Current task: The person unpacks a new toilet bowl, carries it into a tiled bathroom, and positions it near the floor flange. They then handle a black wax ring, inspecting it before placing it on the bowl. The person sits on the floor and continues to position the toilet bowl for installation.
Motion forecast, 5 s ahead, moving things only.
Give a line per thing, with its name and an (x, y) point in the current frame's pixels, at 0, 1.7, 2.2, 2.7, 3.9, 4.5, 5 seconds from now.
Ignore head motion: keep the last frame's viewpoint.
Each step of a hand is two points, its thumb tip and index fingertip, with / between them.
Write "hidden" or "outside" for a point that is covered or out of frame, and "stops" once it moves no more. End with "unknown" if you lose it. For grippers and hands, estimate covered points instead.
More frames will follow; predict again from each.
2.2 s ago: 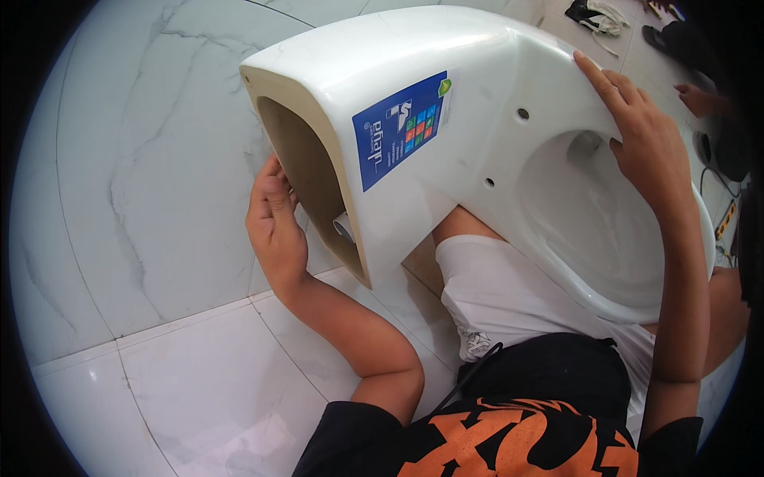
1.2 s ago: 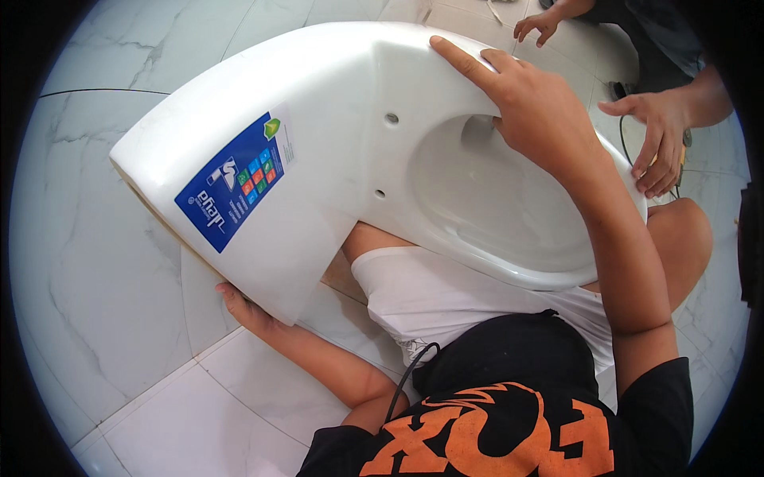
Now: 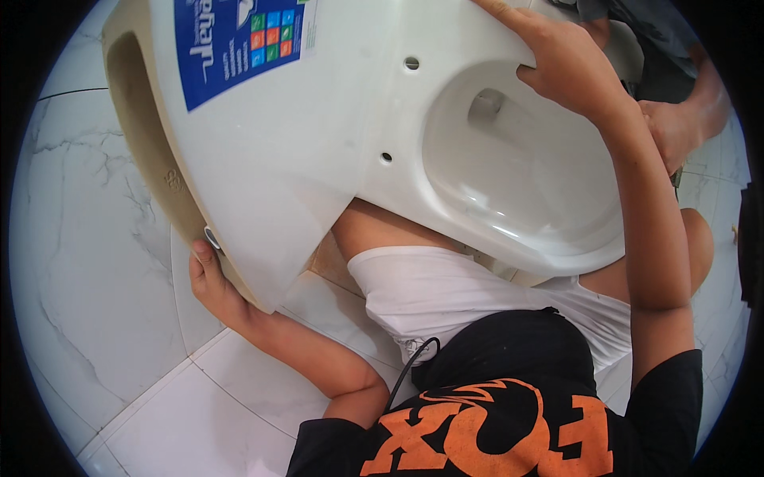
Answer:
white ceramic toilet: (396, 119) (417, 84) (411, 75) (420, 61) (429, 56) (423, 49) (418, 47)
left hand: (193, 239)/(210, 229) (160, 70)/(164, 78) (167, 26)/(182, 28) outside outside outside outside
right hand: (535, 71)/outside (511, 1)/outside unknown

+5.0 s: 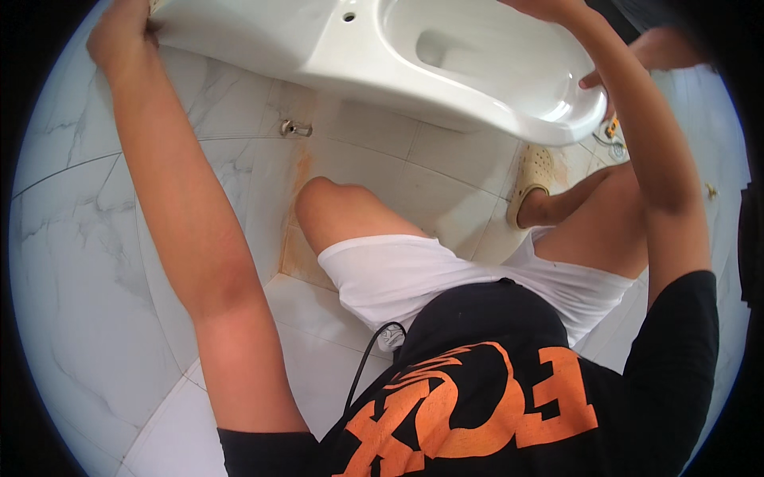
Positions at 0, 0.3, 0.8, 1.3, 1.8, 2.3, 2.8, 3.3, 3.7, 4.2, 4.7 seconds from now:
white ceramic toilet: (376, 36) (370, 14) (359, 5) stops
right hand: outside (667, 168)/(672, 138) (663, 148)/(658, 131) (669, 129)/(660, 125) (638, 101)/(627, 97) (603, 104)/(592, 104) (593, 102)/(583, 106) (565, 100)/(556, 104) (553, 110)/(548, 116) (550, 108)/(544, 113) (549, 108)/(542, 114)

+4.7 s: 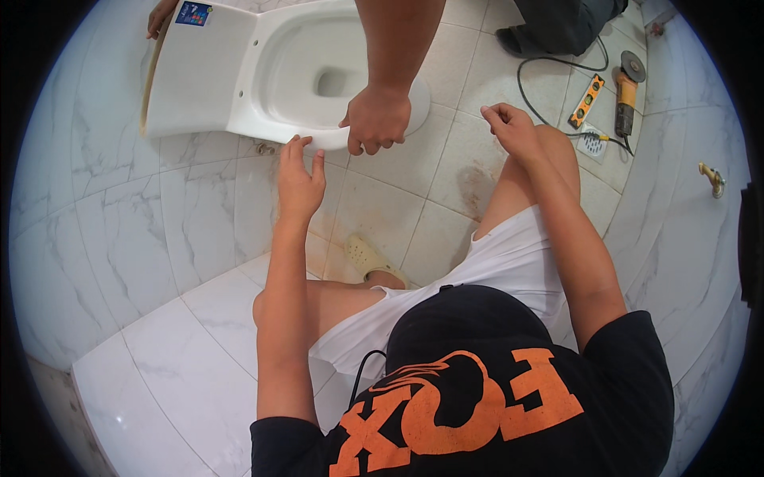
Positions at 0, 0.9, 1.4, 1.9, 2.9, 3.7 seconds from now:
left hand: (320, 151)/(308, 137) (313, 155)/(313, 139) (323, 178)/(327, 152) (446, 297)/(465, 229) unknown
right hand: (482, 109)/(485, 117) (470, 116)/(476, 122) (484, 159)/(482, 155) unknown

